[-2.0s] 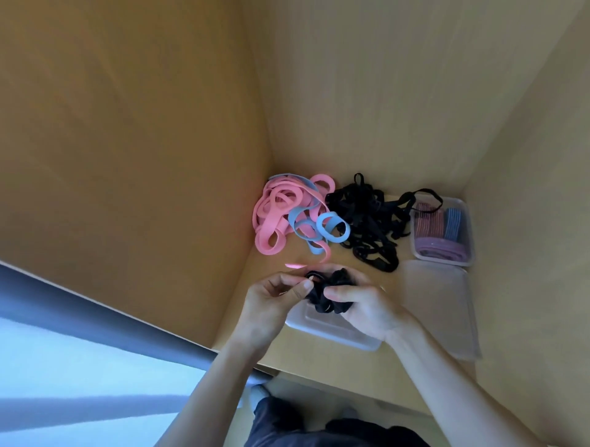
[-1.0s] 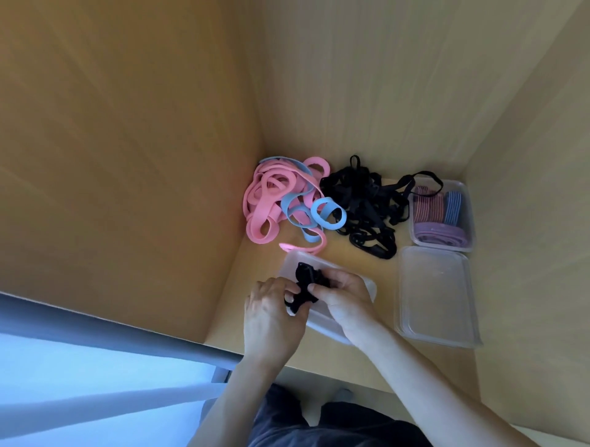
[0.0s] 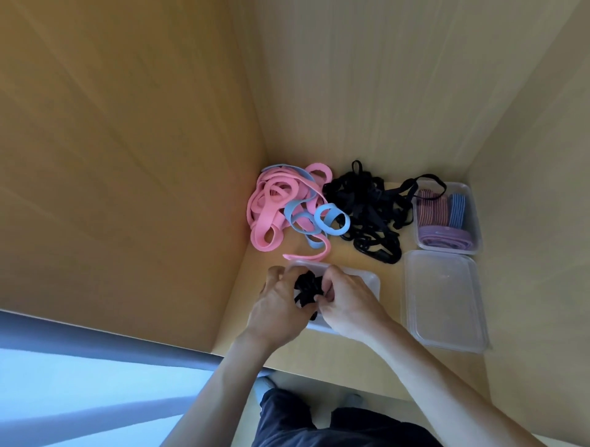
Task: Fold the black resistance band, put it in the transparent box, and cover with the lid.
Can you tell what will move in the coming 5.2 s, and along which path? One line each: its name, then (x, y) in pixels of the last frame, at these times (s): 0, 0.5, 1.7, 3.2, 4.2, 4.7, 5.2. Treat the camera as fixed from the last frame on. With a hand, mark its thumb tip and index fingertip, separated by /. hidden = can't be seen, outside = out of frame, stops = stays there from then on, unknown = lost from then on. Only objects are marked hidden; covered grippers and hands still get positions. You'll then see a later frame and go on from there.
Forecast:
small black resistance band: (309, 289) (318, 288) (329, 290) (329, 290) (329, 290) (329, 290) hidden
black resistance band with hooks: (381, 217) (381, 217) (396, 201) (412, 68) (447, 64) (463, 29) outside
transparent plastic box: (332, 300) (365, 298) (365, 298) (365, 298) (365, 298) (365, 298) hidden
left hand: (314, 301)/(308, 272) (318, 296)/(310, 266) (323, 220)/(331, 211) outside (301, 10)/(282, 24) outside outside/(244, 4)
right hand: (317, 294)/(325, 291) (375, 246)/(370, 250) (403, 135)/(406, 139) (395, 42)/(376, 83) (425, 21)/outside (450, 38)/(442, 48) outside

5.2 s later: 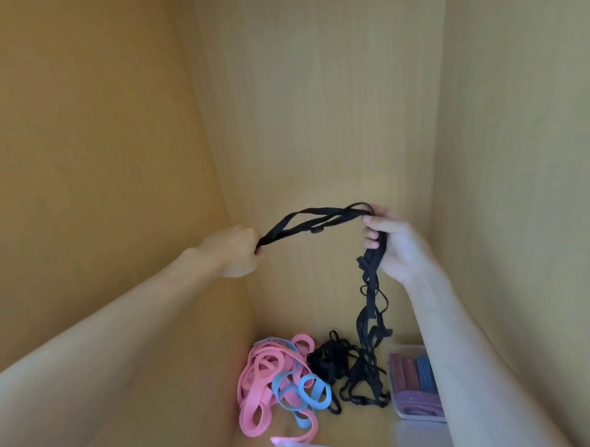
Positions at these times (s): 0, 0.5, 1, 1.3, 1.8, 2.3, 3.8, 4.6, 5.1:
black resistance band with hooks: (373, 230) (359, 205) (346, 181) (337, 199) (322, 160) (317, 193) (331, 241) (332, 240) (380, 195)
left hand: (256, 250)/(243, 258) (238, 215)/(234, 222) (201, 188)/(212, 186) (245, 202)/(249, 203) (304, 289)/(301, 261) (301, 192)/(287, 201) (344, 212)/(328, 217) (308, 133)/(319, 142) (247, 113)/(253, 120)
right hand: (360, 224)/(359, 213) (377, 207)/(376, 200) (410, 180)/(417, 183) (363, 180)/(367, 181) (329, 162)/(337, 158) (328, 207)/(335, 208) (341, 196)/(342, 177) (301, 178)/(311, 169) (330, 124)/(348, 150)

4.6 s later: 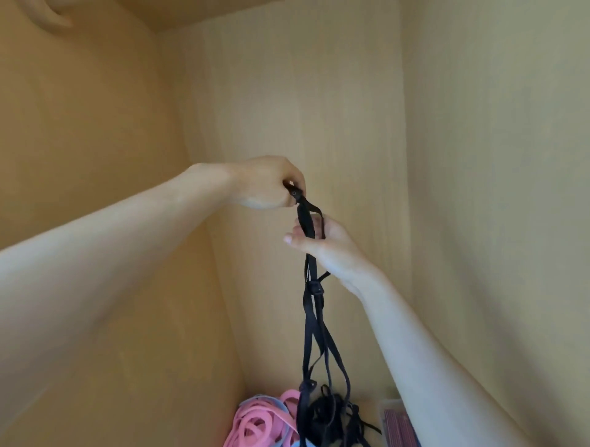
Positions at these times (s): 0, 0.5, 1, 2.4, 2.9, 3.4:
black resistance band with hooks: (314, 295) (357, 252) (351, 250) (306, 246) (323, 244) (318, 254)
left hand: (289, 196)/(299, 203) (234, 178)/(240, 184) (237, 194)/(231, 192) (254, 185)/(252, 168) (260, 191)/(269, 182) (261, 250)/(269, 245)
right hand: (284, 236)/(293, 226) (308, 190)/(325, 213) (306, 195)/(309, 210) (286, 217)/(289, 222) (303, 223)/(292, 234) (303, 234)/(297, 224)

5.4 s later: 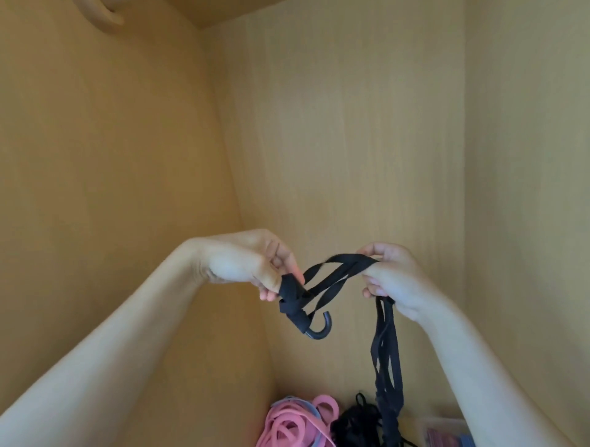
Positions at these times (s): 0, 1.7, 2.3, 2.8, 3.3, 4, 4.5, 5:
black resistance band with hooks: (341, 272) (329, 303) (318, 290) (312, 281) (300, 355) (302, 296) (320, 287) (312, 380)
left hand: (268, 274)/(282, 274) (290, 303)/(307, 302) (269, 280)/(278, 265) (281, 279)/(294, 266) (268, 338)/(284, 334) (267, 292)/(278, 277) (291, 292)/(298, 276) (282, 370)/(294, 364)
right hand: (348, 268)/(354, 266) (335, 296)/(347, 295) (314, 301)/(314, 316) (311, 311)/(308, 335) (321, 348)/(317, 352) (305, 332)/(316, 329) (324, 340)/(329, 357) (353, 341)/(353, 342)

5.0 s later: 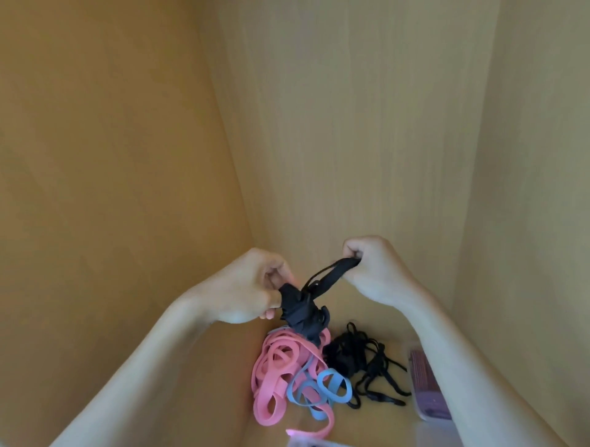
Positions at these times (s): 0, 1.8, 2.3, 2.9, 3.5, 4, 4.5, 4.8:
black resistance band with hooks: (306, 308) hidden (307, 330) (332, 367) (337, 419) outside outside outside

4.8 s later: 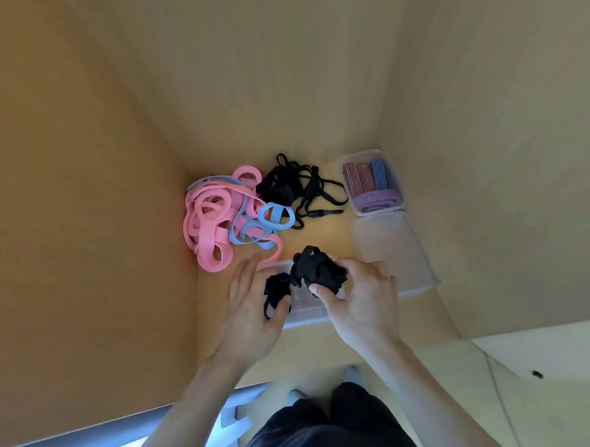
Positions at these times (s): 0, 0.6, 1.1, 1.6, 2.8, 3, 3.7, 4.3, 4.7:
small black resistance band: (277, 292) (257, 295) (263, 294) (260, 291) stops
black resistance band with hooks: (318, 270) (306, 284) (306, 286) (302, 289) (308, 292) stops
transparent plastic lid: (395, 252) (395, 252) (395, 252) (395, 252) (387, 251) (387, 250) (299, 256) (296, 285) (298, 286)
transparent plastic box: (301, 295) (292, 289) (290, 291) (285, 295) stops
left hand: (284, 296)/(277, 265) (280, 300)/(275, 278) (286, 301)/(276, 275) (296, 304)/(304, 266) (320, 318)/(318, 271) (322, 314)/(320, 267) (255, 274)/(243, 243) (244, 283)/(244, 283) (248, 284)/(246, 279)
right hand: (311, 287)/(332, 265) (303, 288)/(333, 292) (308, 285)/(333, 295) (318, 295)/(323, 285) (384, 284)/(386, 279) (401, 285)/(398, 282) (351, 263)/(343, 266) (328, 252)/(321, 247) (329, 258)/(323, 253)

